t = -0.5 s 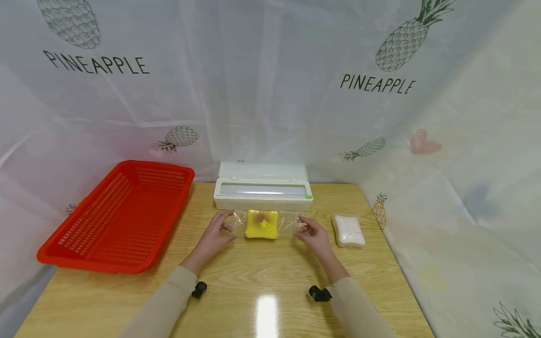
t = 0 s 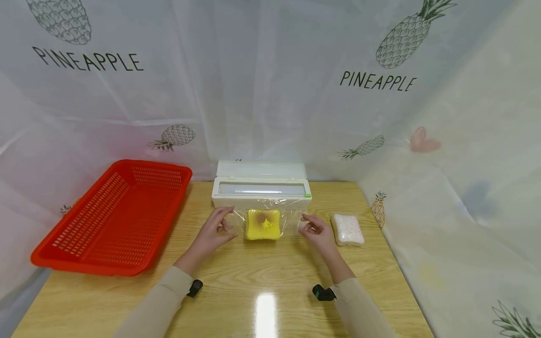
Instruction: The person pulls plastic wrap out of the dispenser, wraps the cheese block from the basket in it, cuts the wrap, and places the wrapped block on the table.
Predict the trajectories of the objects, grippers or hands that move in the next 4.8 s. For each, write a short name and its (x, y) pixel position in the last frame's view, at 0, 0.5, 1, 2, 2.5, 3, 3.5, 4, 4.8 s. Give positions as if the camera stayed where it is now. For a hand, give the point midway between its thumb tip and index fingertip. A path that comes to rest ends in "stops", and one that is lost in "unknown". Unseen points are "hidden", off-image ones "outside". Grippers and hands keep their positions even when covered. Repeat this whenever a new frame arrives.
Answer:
left hand: (234, 224) (225, 229) (225, 230) (232, 225) (222, 219) (249, 201) (283, 199) (301, 196) (311, 196)
right hand: (303, 226) (304, 231) (299, 232) (294, 227) (301, 222) (311, 203) (306, 204) stops

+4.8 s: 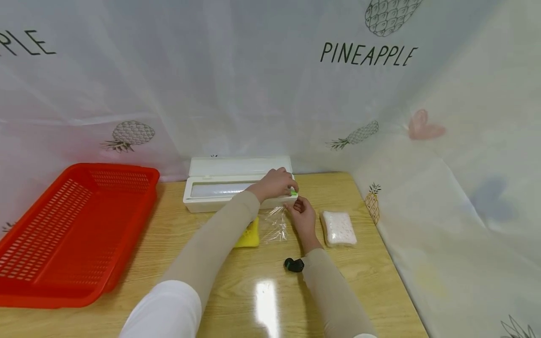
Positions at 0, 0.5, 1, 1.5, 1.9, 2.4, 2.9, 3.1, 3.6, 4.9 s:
yellow cheese block: (249, 235) (249, 235) (249, 235) (249, 235) (249, 235) (249, 235) (249, 235) (249, 235) (249, 235) (241, 225)
clear plastic wrap sheet: (260, 227) (260, 227) (260, 227) (260, 227) (260, 227) (260, 227) (260, 227) (260, 227) (260, 227) (238, 228)
green sliding cutter: (293, 193) (290, 194) (288, 194) (271, 195) (249, 195) (221, 196) (188, 198) (185, 198) hidden (182, 199)
left hand: (296, 196) (291, 196) (287, 197) (271, 198) (250, 198) (221, 199) (187, 201) (182, 200) (202, 206) (230, 243)
right hand: (291, 201) (291, 201) (290, 201) (290, 201) (291, 202) (290, 202) (290, 202) (289, 203) (290, 203) (250, 244)

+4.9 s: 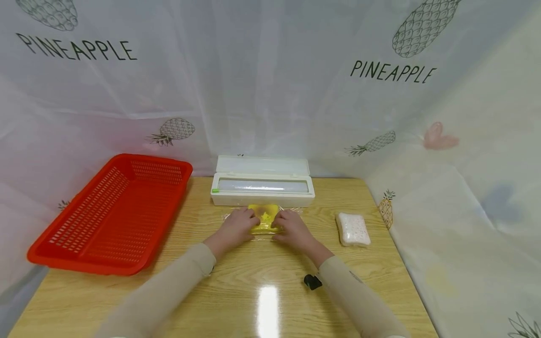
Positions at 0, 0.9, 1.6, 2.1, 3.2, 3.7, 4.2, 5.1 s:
yellow cheese block: (264, 219) (263, 219) (266, 253) stops
clear plastic wrap sheet: (264, 220) (262, 219) (266, 254) stops
left hand: (256, 234) (251, 229) (254, 267) (251, 256) (229, 234) (227, 246) (223, 254) (256, 281)
right hand: (273, 235) (271, 234) (278, 269) (290, 257) (307, 244) (308, 252) (310, 257) (271, 246)

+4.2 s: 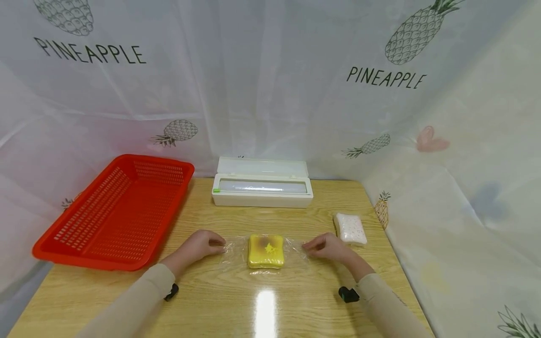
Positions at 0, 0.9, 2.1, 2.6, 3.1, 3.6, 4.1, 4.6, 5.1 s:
yellow cheese block: (266, 252) (266, 253) (253, 247) (257, 249) (257, 249) (257, 249) (257, 249) (257, 249) (257, 242)
clear plastic wrap sheet: (265, 253) (264, 253) (255, 255) (257, 257) (258, 258) (258, 258) (257, 252) (256, 242) (256, 238)
left hand: (224, 251) (256, 277) (243, 255) (241, 263) (243, 294) (247, 306) (246, 290) (247, 259) (249, 247)
right hand: (308, 255) (271, 244) (270, 256) (275, 269) (275, 297) (275, 305) (275, 290) (274, 257) (272, 245)

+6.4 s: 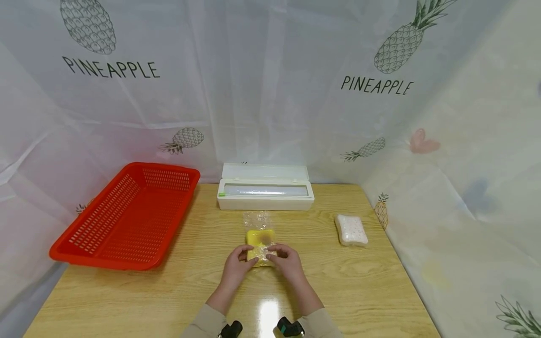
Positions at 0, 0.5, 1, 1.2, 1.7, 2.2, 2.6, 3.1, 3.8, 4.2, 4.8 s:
yellow cheese block: (261, 247) (251, 246) (248, 244) (250, 253) (256, 262) (264, 242) stops
clear plastic wrap sheet: (260, 242) (255, 242) (256, 242) (257, 256) (261, 267) (264, 251) (264, 249) (264, 250) (266, 252) (265, 249) (266, 238)
left hand: (256, 257) (249, 245) (245, 241) (248, 248) (257, 252) (245, 245) (249, 268) (252, 283) (254, 285) (254, 276) (256, 246)
right hand: (268, 256) (260, 264) (279, 249) (276, 244) (265, 256) (275, 243) (277, 241) (279, 253) (277, 287) (280, 278) (279, 246)

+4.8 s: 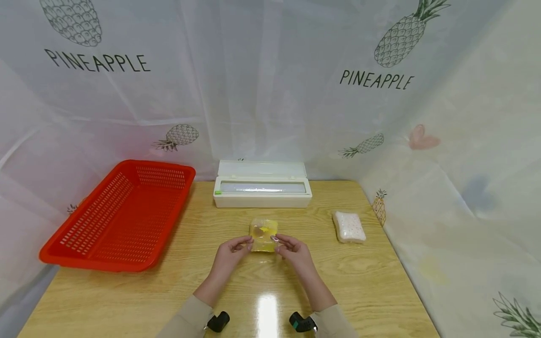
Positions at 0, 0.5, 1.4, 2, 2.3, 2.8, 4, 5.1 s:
left hand: (253, 246) (255, 235) (261, 236) (261, 247) (258, 245) (255, 229) (251, 241) (254, 244)
right hand: (277, 246) (277, 236) (265, 237) (265, 245) (268, 247) (271, 228) (265, 239) (266, 241)

